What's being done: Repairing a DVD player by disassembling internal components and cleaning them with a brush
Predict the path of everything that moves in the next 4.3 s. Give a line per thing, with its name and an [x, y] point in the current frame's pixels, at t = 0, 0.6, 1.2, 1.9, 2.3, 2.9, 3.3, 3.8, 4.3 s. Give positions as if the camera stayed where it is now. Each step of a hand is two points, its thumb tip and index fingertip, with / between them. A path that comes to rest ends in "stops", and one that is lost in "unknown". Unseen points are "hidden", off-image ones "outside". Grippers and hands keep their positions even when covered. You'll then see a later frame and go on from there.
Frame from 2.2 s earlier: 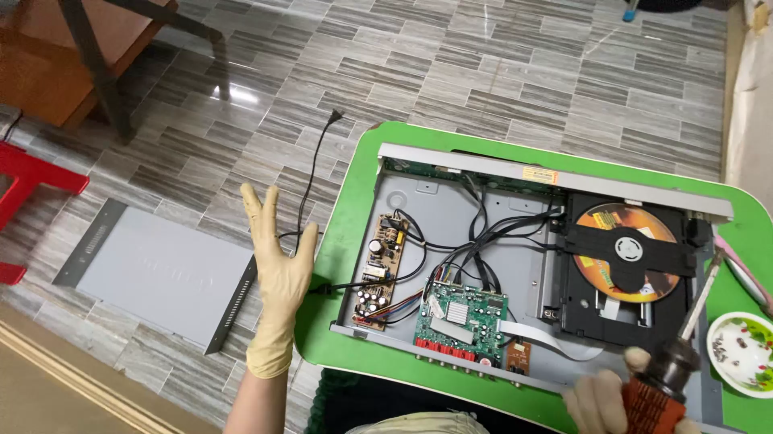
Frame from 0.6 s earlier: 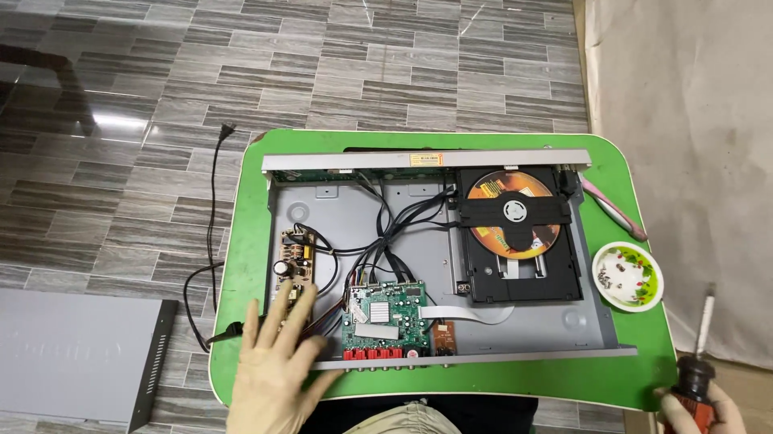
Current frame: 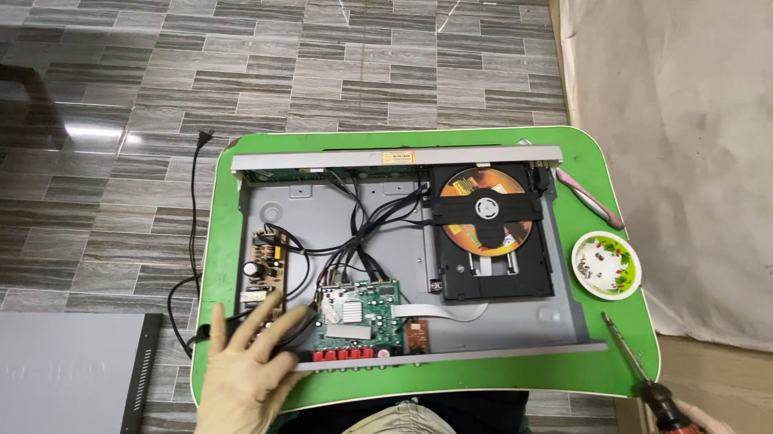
screwdriver with red and black handle: [655, 395] [614, 325] [610, 307] [590, 299] stops
open DVD player chassis: [403, 257] [403, 257] [403, 257] [403, 257] [406, 255] [408, 248] [412, 253] [432, 241] [429, 243]
left hand: [308, 375]/[292, 378] [307, 377]/[291, 347] [229, 356]/[228, 327] [197, 366]/[190, 320] [254, 377]/[237, 349] [248, 355]/[233, 344] [250, 358]/[233, 347] [206, 343]/[209, 364] [232, 345]/[198, 320]
right hand: [671, 416]/[660, 389] [615, 363]/[640, 338] [632, 340]/[656, 314] [590, 361]/[621, 323] [575, 360]/[593, 332] [574, 353]/[596, 342] [585, 348]/[600, 336] [591, 345]/[607, 324] [582, 327]/[569, 304]

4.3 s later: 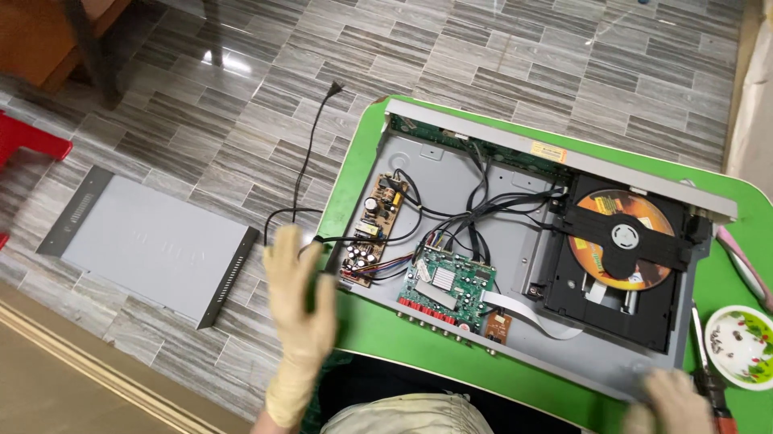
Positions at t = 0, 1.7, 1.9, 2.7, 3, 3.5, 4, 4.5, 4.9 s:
pink toothbrush: [743, 265] hidden [619, 215] [454, 196] [445, 196] [391, 141] [374, 141] [446, 136] [685, 178]
left hand: [335, 280]/[321, 246] [334, 270]/[316, 229] [336, 274]/[317, 231] [338, 274]/[315, 232] [337, 272]/[318, 232] [350, 277]/[312, 230] [343, 274]/[312, 233] [346, 275]/[293, 229] [403, 314]/[369, 262]

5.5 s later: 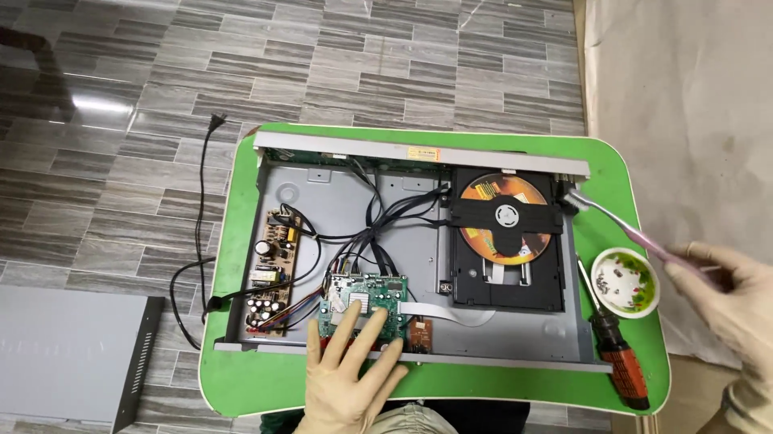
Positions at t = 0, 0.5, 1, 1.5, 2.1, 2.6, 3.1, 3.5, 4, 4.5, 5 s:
pink toothbrush: [643, 241] [618, 249] [626, 371] [613, 355] [640, 295] [636, 235] [633, 225] [638, 232] [657, 186] [608, 252] [516, 293]
left hand: [406, 368]/[401, 344] [406, 366]/[405, 345] [404, 358]/[403, 337] [401, 360]/[402, 337] [403, 361]/[404, 341] [403, 363]/[402, 342] [402, 362]/[401, 341] [396, 365]/[382, 332] [312, 351]/[274, 307] [258, 339]/[218, 301] [258, 337]/[218, 303]
right hand: [673, 273]/[678, 252] [645, 277]/[652, 262] [687, 407]/[672, 383] [665, 373]/[644, 364] [684, 314]/[670, 307] [679, 255]/[673, 242] [655, 262]/[656, 242] [665, 254]/[665, 238] [688, 211]/[675, 192] [638, 295]/[631, 258] [570, 330]/[542, 299]

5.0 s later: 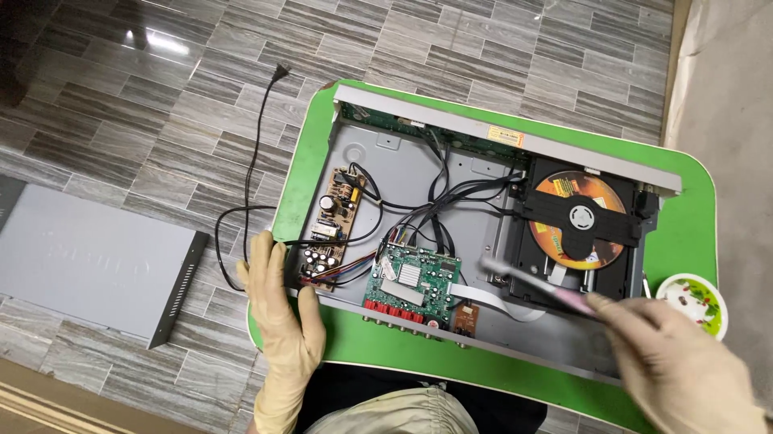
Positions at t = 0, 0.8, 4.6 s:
pink toothbrush: [565, 297] [538, 322] [710, 256]
left hand: [310, 288]/[282, 246] [311, 288]/[284, 245] [309, 306]/[276, 261]
right hand: [618, 343]/[594, 307] [585, 370]/[545, 325] [771, 374]/outside

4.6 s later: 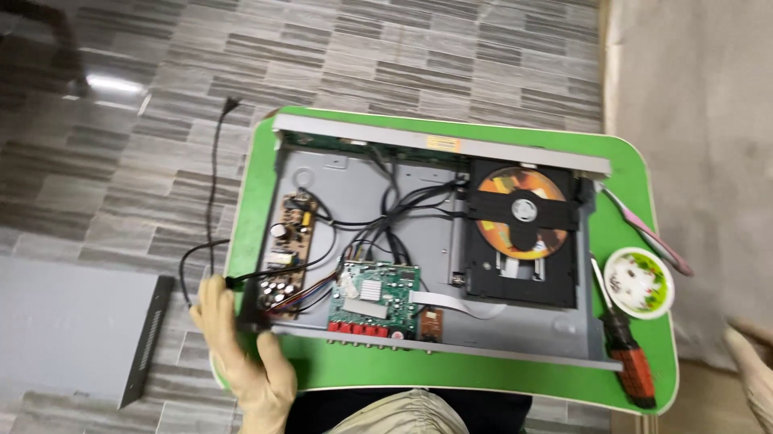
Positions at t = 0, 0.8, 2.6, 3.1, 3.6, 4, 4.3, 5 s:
screwdriver with red and black handle: [620, 335] [620, 335] hidden hidden hidden [479, 173] [472, 157] [487, 155]
left hand: [269, 332]/[228, 293] [429, 394]/[423, 381] [434, 394]/[429, 378] [432, 398]/[434, 373] [383, 242]/[386, 187] [489, 217]/[498, 160] [489, 183]/[494, 141] [440, 202]/[437, 190]
right hand: [729, 337]/[732, 323] [661, 359]/[668, 355] unknown

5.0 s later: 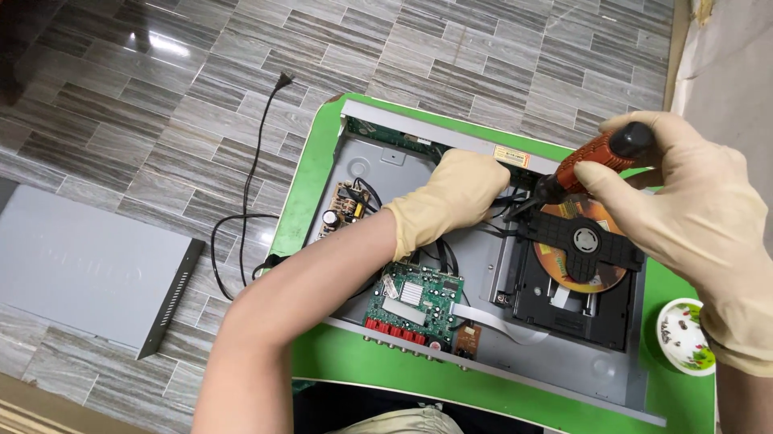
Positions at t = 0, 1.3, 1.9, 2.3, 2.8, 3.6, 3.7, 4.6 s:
left hand: [484, 207]/[482, 194] [474, 190]/[475, 190] [475, 189]/[474, 189] [475, 189]/[475, 189] [537, 212]/[555, 170] [583, 208]/[609, 171] [584, 206]/[607, 168] [580, 208]/[614, 170]
right hand: [590, 169]/[614, 132] [617, 159]/[636, 133] [616, 160]/[638, 133] [607, 162]/[631, 135] [589, 185]/[609, 141] [594, 177]/[595, 153] [590, 168]/[611, 148] [619, 179]/[613, 150]

